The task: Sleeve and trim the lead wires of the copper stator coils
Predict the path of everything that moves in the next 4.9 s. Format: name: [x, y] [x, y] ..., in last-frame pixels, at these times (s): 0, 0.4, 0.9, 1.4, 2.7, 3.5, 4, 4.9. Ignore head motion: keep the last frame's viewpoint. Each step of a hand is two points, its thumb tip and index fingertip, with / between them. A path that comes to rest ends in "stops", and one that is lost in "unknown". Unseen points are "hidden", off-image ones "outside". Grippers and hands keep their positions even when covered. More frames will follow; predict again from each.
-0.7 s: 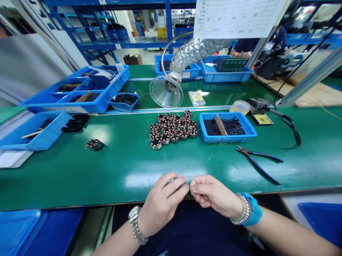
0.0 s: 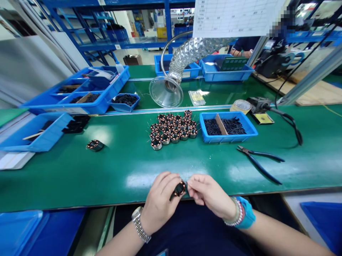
copper stator coil: [180, 189] [175, 180] [177, 178] [178, 179] [182, 178] [183, 178] stops
left hand: [180, 190]/[183, 182] [182, 187]/[178, 173] [179, 197]/[175, 164] [167, 178]/[167, 183] [170, 175]/[168, 181] [165, 176]/[164, 180] [176, 186]/[174, 191] [162, 175]/[161, 180]
right hand: [189, 181]/[191, 191] [190, 186]/[179, 178] [194, 184]/[188, 167] [177, 188]/[173, 173] [178, 186]/[179, 175] [178, 186]/[181, 176] [178, 185]/[183, 177] [177, 184]/[187, 180]

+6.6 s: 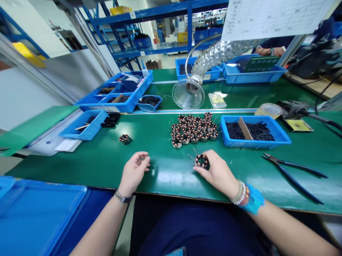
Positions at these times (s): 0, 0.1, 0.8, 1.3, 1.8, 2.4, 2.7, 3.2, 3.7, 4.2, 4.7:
copper stator coil: [202, 162] [197, 155] [190, 146] stops
copper stator coil: [125, 139] [125, 139] [135, 153] [194, 182] stops
left hand: [151, 158]/[149, 155] [143, 155]/[140, 151] [143, 153]/[140, 155] [195, 194]/[195, 176] [201, 190]/[204, 174] [201, 190]/[199, 179] [201, 190]/[199, 179] [202, 191]/[201, 178] [201, 190]/[204, 176] stops
right hand: [195, 168]/[200, 161] [193, 162]/[197, 154] unknown

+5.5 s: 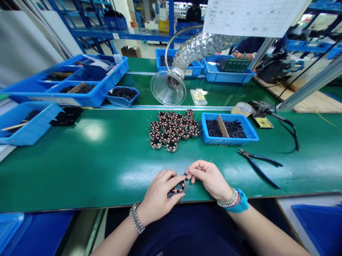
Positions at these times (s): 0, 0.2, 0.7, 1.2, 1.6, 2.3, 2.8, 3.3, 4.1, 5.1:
copper stator coil: [178, 186] [178, 187] [179, 186] [178, 186] [178, 186] [178, 186] [178, 186] [178, 186] [178, 186] [184, 197]
left hand: [182, 193]/[187, 179] [182, 193]/[186, 179] [182, 194]/[187, 179] [182, 194]/[187, 179] [183, 194]/[186, 180] [183, 194]/[185, 180] [182, 193]/[185, 179] [182, 193]/[184, 178] [178, 199]/[178, 176] [174, 199]/[188, 194]
right hand: [189, 171]/[188, 173] [189, 170]/[189, 172] [189, 170]/[189, 173] [188, 171]/[189, 174] [186, 172]/[188, 178] [188, 179]/[185, 181] [189, 178]/[185, 180] [187, 181]/[186, 185] [187, 180]/[184, 181] [193, 191]/[197, 199]

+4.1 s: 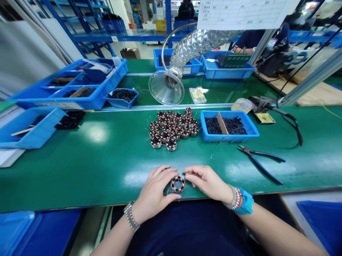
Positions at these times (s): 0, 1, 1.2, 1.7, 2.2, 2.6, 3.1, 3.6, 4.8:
copper stator coil: [178, 183] [184, 194] [177, 193] [179, 191] [174, 181] [175, 180] [175, 180] stops
left hand: [179, 196]/[178, 174] [174, 196]/[187, 191] [178, 200]/[180, 187] [174, 192]/[181, 186] [178, 187]/[175, 176] [180, 188]/[177, 173] [167, 184]/[170, 185] [154, 167]/[151, 168] [166, 183]/[164, 189]
right hand: [187, 178]/[184, 178] [192, 188]/[196, 196] [198, 191]/[192, 186] [189, 185]/[193, 194] [189, 187]/[178, 178] [187, 190]/[178, 179] [177, 191]/[171, 173] [176, 190]/[174, 175] [177, 189]/[175, 175]

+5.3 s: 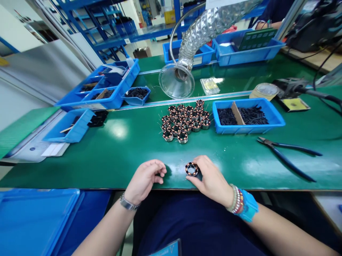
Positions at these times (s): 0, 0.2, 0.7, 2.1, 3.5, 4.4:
copper stator coil: [191, 169] [193, 170] [195, 170] [194, 170] [194, 169] [156, 139]
blue-handled cutting pliers: [284, 152] [284, 152] [284, 152] [275, 151] [209, 172] [302, 151]
left hand: [167, 165]/[166, 171] [185, 181]/[183, 178] [182, 175]/[180, 179] [191, 173]/[190, 174] [191, 172]/[189, 174] [158, 145]/[158, 143]
right hand: [188, 176]/[190, 167] [188, 176]/[194, 169] [189, 174]/[197, 171] [267, 161]/[270, 146] [217, 174]/[212, 163] [294, 157]/[302, 143]

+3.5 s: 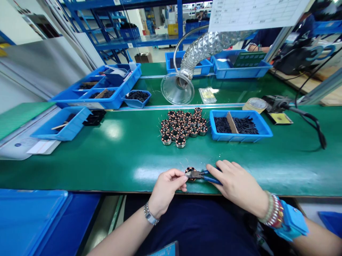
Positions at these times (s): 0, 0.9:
copper stator coil: [191, 174] [154, 142]
blue-handled cutting pliers: [206, 176] [287, 160]
left hand: [188, 176]/[186, 178] [156, 148]/[156, 146]
right hand: [212, 179]/[208, 168] [281, 166]/[287, 153]

